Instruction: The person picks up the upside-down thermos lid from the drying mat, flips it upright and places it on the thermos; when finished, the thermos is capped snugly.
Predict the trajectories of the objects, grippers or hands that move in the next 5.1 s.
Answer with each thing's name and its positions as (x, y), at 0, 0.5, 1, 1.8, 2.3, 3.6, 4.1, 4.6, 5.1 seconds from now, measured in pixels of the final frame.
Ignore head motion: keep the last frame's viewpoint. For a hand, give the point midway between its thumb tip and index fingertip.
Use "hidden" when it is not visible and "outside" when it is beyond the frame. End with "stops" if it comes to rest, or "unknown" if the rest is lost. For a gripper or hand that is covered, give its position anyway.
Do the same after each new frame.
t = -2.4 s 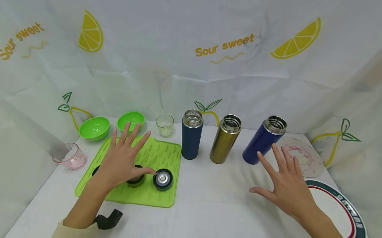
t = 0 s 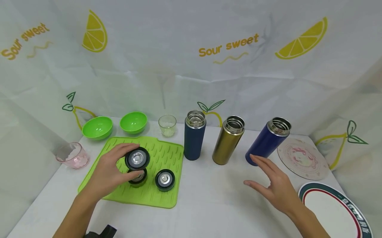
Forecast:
navy blue thermos lid: (137, 159) (180, 163) (195, 166) (205, 164) (210, 158) (211, 156) (209, 157) (206, 159) (201, 160)
left hand: (144, 160) (185, 165) (201, 168) (209, 166) (213, 161) (212, 159) (213, 158) (212, 162) (209, 168)
right hand: (252, 170) (244, 166) (231, 166) (218, 165) (220, 161) (226, 157) (222, 158) (219, 164) (216, 164)

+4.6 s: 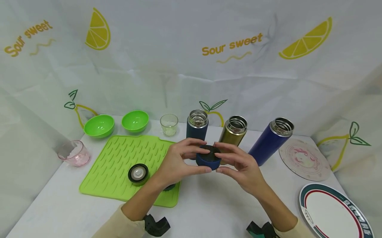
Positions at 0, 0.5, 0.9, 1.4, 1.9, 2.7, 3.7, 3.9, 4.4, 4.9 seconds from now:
navy blue thermos lid: (208, 157) (204, 158) (186, 159) (175, 151) (170, 136) (176, 115) (177, 119) (175, 120) (175, 120) (172, 123)
navy blue thermos: (196, 134) (196, 134) (196, 134) (196, 134) (195, 137) (189, 139) (189, 141) stops
left hand: (214, 161) (210, 167) (193, 168) (181, 159) (175, 141) (181, 120) (180, 124) (179, 124) (183, 120) (180, 123)
right hand: (221, 163) (218, 164) (216, 139) (204, 134) (202, 137) (195, 138) (194, 138) (192, 139) stops

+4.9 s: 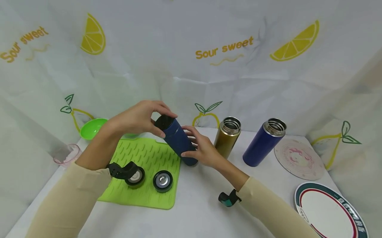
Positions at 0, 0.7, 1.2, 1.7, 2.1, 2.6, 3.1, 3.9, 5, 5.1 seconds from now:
navy blue thermos lid: (167, 125) (166, 126) (166, 126) (167, 122) (168, 123) (169, 123) (171, 123) (170, 126) (190, 116) (190, 117)
navy blue thermos: (181, 143) (180, 143) (180, 144) (181, 142) (181, 142) (182, 142) (183, 142) (182, 142) (190, 140) (189, 140)
left hand: (175, 125) (173, 127) (175, 128) (177, 122) (179, 123) (179, 123) (179, 122) (176, 129) (149, 143) (146, 147)
right hand: (185, 140) (186, 141) (185, 141) (186, 140) (185, 140) (187, 140) (188, 140) (187, 142) (197, 136) (197, 136)

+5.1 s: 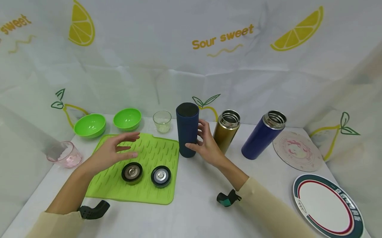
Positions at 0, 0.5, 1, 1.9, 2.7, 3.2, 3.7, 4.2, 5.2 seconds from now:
gold thermos lid: (132, 173) (132, 173) (131, 173) (138, 163) (182, 153) (206, 154) (213, 151) (211, 150) (210, 149)
left hand: (142, 144) (140, 164) (140, 173) (147, 164) (187, 154) (207, 155) (213, 152) (211, 152) (210, 146)
right hand: (195, 132) (196, 133) (197, 133) (200, 136) (222, 148) (226, 152) (225, 153) stops

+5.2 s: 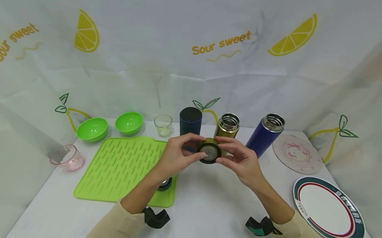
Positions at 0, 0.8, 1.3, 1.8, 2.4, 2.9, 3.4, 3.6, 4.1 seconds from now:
gold thermos lid: (209, 151) (209, 150) (207, 151) (207, 153) (204, 153) (198, 153) stops
left hand: (210, 148) (210, 153) (208, 155) (211, 161) (211, 162) (204, 162) stops
right hand: (222, 155) (221, 152) (220, 155) (219, 159) (219, 160) (241, 129) (231, 137) stops

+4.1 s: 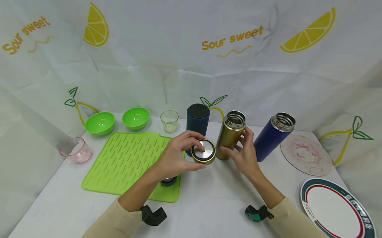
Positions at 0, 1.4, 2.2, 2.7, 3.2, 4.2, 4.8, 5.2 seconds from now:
gold thermos lid: (204, 151) (215, 149) (214, 148) (214, 145) (215, 145) (213, 148) stops
gold thermos: (230, 136) (233, 164) (231, 163) stops
left hand: (209, 160) (220, 156) (217, 156) (219, 153) (221, 149) (224, 155) stops
right hand: (237, 137) (234, 162) stops

